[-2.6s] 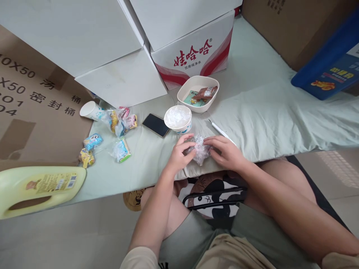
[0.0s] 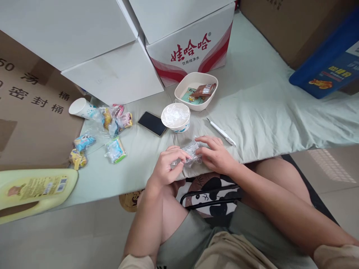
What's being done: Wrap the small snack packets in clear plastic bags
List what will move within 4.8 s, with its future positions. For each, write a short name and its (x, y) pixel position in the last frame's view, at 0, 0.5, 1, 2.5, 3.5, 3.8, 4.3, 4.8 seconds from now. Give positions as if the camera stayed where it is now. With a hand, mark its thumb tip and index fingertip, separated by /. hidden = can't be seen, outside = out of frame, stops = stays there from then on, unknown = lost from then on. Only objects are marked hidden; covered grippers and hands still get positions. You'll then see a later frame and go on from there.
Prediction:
small snack packet in clear plastic wrap: (191, 152) (193, 153) (197, 152) (194, 149) (195, 149) (196, 150) (196, 150) (199, 150)
left hand: (183, 161)/(185, 165) (188, 152)/(194, 155) (194, 154)/(197, 156) (187, 153)/(193, 150) stops
right hand: (204, 154)/(195, 155) (202, 156)/(199, 157) (203, 159)/(201, 161) (204, 152)/(198, 149) (204, 150)/(200, 152) (204, 151)/(199, 151) (207, 150)/(201, 148) (211, 144)/(205, 144)

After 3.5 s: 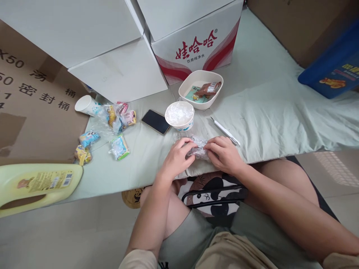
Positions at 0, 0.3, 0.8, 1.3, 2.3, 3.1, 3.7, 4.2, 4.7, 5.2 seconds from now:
left hand: (192, 154)/(199, 148) (192, 154)/(199, 148) (193, 152)/(198, 148) (192, 152)/(196, 148) (196, 154)/(199, 144) (196, 155)/(199, 145) (195, 156)/(200, 145) (194, 153)/(198, 141) (183, 146)/(182, 147) (183, 149)/(180, 150)
right hand: (207, 149)/(203, 151) (207, 150)/(202, 150) (210, 149)/(204, 147) (215, 143)/(208, 143) (215, 144)/(208, 146) (216, 141)/(212, 145) (211, 146)/(210, 149) (215, 145)/(213, 146) (222, 139)/(220, 140) (214, 148)/(214, 145)

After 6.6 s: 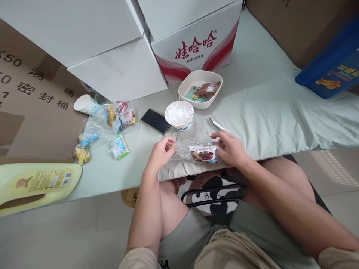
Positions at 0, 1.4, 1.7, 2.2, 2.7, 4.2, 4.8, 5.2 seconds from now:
small snack packet in clear plastic wrap: (203, 153) (202, 157) (203, 156) (198, 145) (200, 155) stops
left hand: (175, 145)/(174, 144) (191, 154)/(192, 147) (192, 153)/(192, 147) (186, 150)/(187, 147) (188, 154)/(189, 151) (189, 152)/(191, 149) stops
right hand: (216, 143)/(211, 140) (215, 152)/(207, 150) (216, 151)/(208, 149) (217, 140)/(214, 134) (213, 145)/(209, 143) (210, 147)/(206, 148) stops

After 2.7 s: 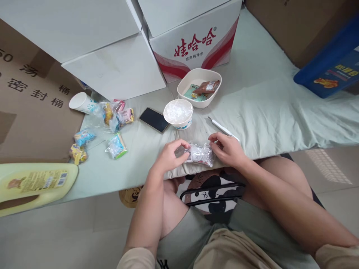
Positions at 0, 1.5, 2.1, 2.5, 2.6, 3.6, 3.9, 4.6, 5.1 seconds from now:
left hand: (187, 153)/(188, 150) (188, 151)/(190, 148) (188, 152)/(191, 148) (188, 152)/(191, 148) (188, 152)/(191, 148) (188, 149)/(190, 148) (187, 148)/(189, 146) (179, 143)/(174, 143) (192, 146)/(184, 134)
right hand: (212, 144)/(209, 142) (209, 146)/(205, 147) (209, 146)/(205, 147) (209, 147)/(204, 148) (209, 147)/(204, 148) (209, 147)/(205, 148) (213, 141)/(208, 139) (204, 152)/(201, 142) (202, 151)/(200, 143)

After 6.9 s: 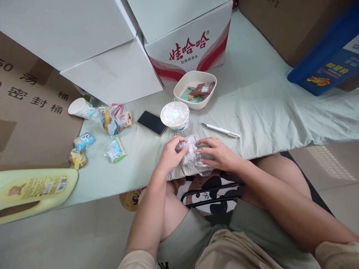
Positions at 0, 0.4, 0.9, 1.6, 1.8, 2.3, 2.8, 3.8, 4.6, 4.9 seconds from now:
left hand: (186, 147)/(187, 143) (188, 148)/(191, 146) stops

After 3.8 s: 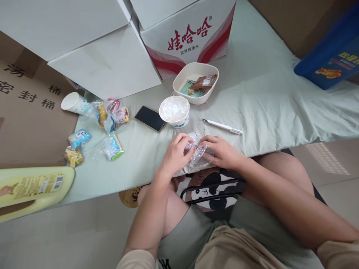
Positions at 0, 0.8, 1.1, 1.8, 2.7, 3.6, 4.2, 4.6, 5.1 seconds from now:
left hand: (192, 147)/(194, 144) (192, 147)/(194, 144) (192, 147)/(194, 144) (192, 147)/(194, 144) (199, 154)/(201, 140) (197, 151)/(198, 142) (198, 150)/(200, 146) (199, 151)/(201, 147) (199, 152)/(202, 149)
right hand: (203, 154)/(198, 151) (203, 154)/(198, 151) (203, 154)/(198, 151) (203, 154)/(198, 151) (202, 152)/(200, 150) (202, 153)/(197, 142) (201, 154)/(196, 144) stops

